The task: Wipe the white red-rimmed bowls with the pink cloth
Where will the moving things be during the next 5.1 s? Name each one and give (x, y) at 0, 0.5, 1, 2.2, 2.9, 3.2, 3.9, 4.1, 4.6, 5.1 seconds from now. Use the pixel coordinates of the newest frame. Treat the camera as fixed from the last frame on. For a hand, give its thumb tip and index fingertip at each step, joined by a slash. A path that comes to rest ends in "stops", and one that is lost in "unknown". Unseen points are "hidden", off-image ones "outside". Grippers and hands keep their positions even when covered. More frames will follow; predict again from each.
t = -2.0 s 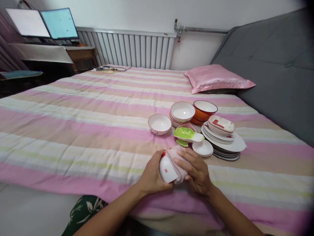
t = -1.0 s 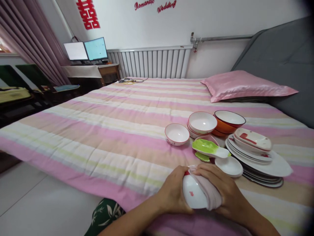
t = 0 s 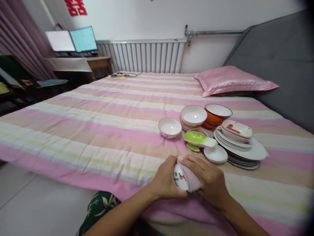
white red-rimmed bowl with floral print: (184, 176) (187, 169) (178, 167) (174, 169) (178, 168) (180, 167) (178, 165) stops
pink cloth: (191, 176) (200, 164) (187, 165) (181, 157) (181, 166) (179, 178) (170, 181) (178, 184) (191, 171) (184, 186)
left hand: (186, 193)/(182, 166) (183, 186)/(183, 158) (189, 185)/(177, 150) (170, 150)/(175, 151) unknown
right hand: (191, 176)/(181, 162) (191, 168)/(187, 154) (188, 167)/(179, 153) (188, 163)/(180, 159) (183, 174)/(177, 164) (182, 183)/(178, 184) (172, 185)/(164, 175) (178, 190)/(171, 176) (193, 178)/(185, 164) (189, 201)/(177, 181)

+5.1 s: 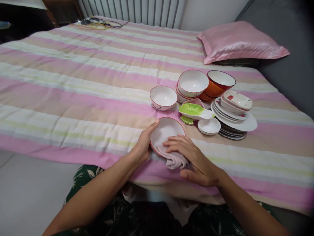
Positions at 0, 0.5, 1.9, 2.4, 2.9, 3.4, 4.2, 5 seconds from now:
white red-rimmed bowl with floral print: (167, 137) (168, 136) (166, 135) (167, 135) (167, 136) (169, 137) (179, 128) (174, 128)
pink cloth: (175, 159) (172, 154) (176, 150) (174, 153) (161, 151) (163, 151) (187, 145) (171, 143)
left hand: (160, 120)/(166, 124) (159, 120)/(164, 124) (157, 119)/(162, 122) (156, 120)/(162, 122) (158, 119)/(165, 124) (162, 122)/(168, 125) (176, 140)/(167, 122) (173, 131)/(169, 127)
right hand: (179, 173)/(167, 154) (181, 154)/(182, 154) (190, 152)/(178, 143) (186, 159)/(173, 145) (159, 166)/(158, 147) (164, 161)/(161, 153) (176, 147)/(178, 150) (173, 150)/(167, 140)

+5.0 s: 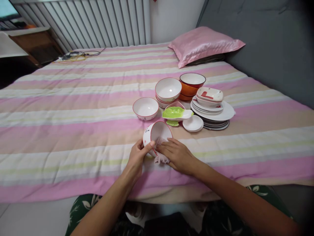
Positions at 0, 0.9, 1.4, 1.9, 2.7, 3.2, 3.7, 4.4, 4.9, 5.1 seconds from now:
pink cloth: (160, 152) (163, 155) (166, 150) (168, 155) (167, 154) (163, 155) (165, 154) (165, 156) stops
left hand: (156, 141)/(154, 138) (152, 139)/(155, 140) (149, 141)/(154, 138) (149, 138)/(155, 140) (146, 138)/(152, 140) (147, 140)/(152, 141) (145, 139)/(152, 139) (144, 140)/(151, 138) (146, 141)/(152, 141) (147, 140)/(152, 141)
right hand: (164, 158)/(156, 150) (169, 160)/(157, 151) (161, 158)/(162, 154) (167, 159)/(159, 148) (169, 158)/(161, 150) (161, 163)/(158, 155) (163, 160)/(163, 157) (167, 159)/(158, 151) (164, 163)/(158, 154) (167, 160)/(157, 150)

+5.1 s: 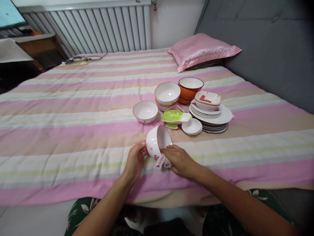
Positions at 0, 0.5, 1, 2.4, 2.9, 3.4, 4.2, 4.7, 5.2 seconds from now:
pink cloth: (163, 161) (163, 161) (165, 154) (163, 160) (166, 153) (164, 158) (167, 154) (167, 153) (165, 157)
left hand: (146, 143)/(151, 144) (147, 144)/(152, 146) (148, 145)/(154, 144) (150, 145)/(154, 144) (148, 145)/(150, 142) (149, 144)/(150, 143) (156, 148)/(153, 140) (152, 145)/(152, 140) (152, 145)/(152, 141)
right hand: (166, 163)/(156, 153) (165, 165)/(156, 155) (160, 162)/(163, 160) (160, 166)/(156, 156) (161, 159)/(164, 160) (162, 163)/(159, 159) (162, 161)/(165, 158) (160, 160)/(165, 160) (162, 162)/(162, 159)

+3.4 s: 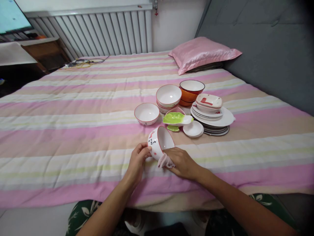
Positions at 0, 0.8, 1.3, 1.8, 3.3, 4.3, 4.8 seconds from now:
pink cloth: (165, 161) (169, 156) (169, 155) (167, 159) (166, 159) (168, 154) (166, 158)
left hand: (151, 147)/(152, 145) (157, 151)/(155, 142) (154, 147)/(154, 142) (153, 147)/(153, 143) (156, 150)/(154, 143) (158, 151)/(155, 143) (159, 152)/(156, 144)

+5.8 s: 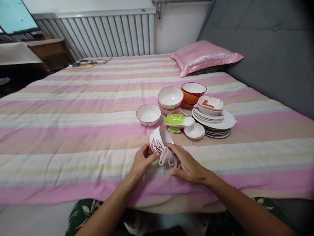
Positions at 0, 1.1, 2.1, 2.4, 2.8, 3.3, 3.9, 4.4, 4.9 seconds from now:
white red-rimmed bowl with floral print: (161, 142) (162, 143) (161, 142) (161, 143) (161, 145) (158, 146) (162, 149) (162, 153) (162, 148)
pink cloth: (168, 157) (168, 158) (169, 158) (169, 158) (166, 164) (168, 152) (174, 139) (163, 149) (168, 141)
left hand: (161, 153)/(159, 145) (162, 154)/(159, 147) (160, 151)/(160, 146) (159, 155)/(154, 143) (151, 150)/(164, 142) (152, 155)/(155, 145) (166, 161)/(154, 142) (161, 157)/(154, 146) (167, 159)/(155, 145)
right hand: (168, 175)/(162, 144) (163, 158)/(161, 156) (166, 163)/(165, 159) (166, 162)/(164, 162) (167, 167)/(159, 160) (174, 158)/(164, 148) (176, 148)/(171, 134) (159, 175)/(154, 158) (167, 155)/(162, 142)

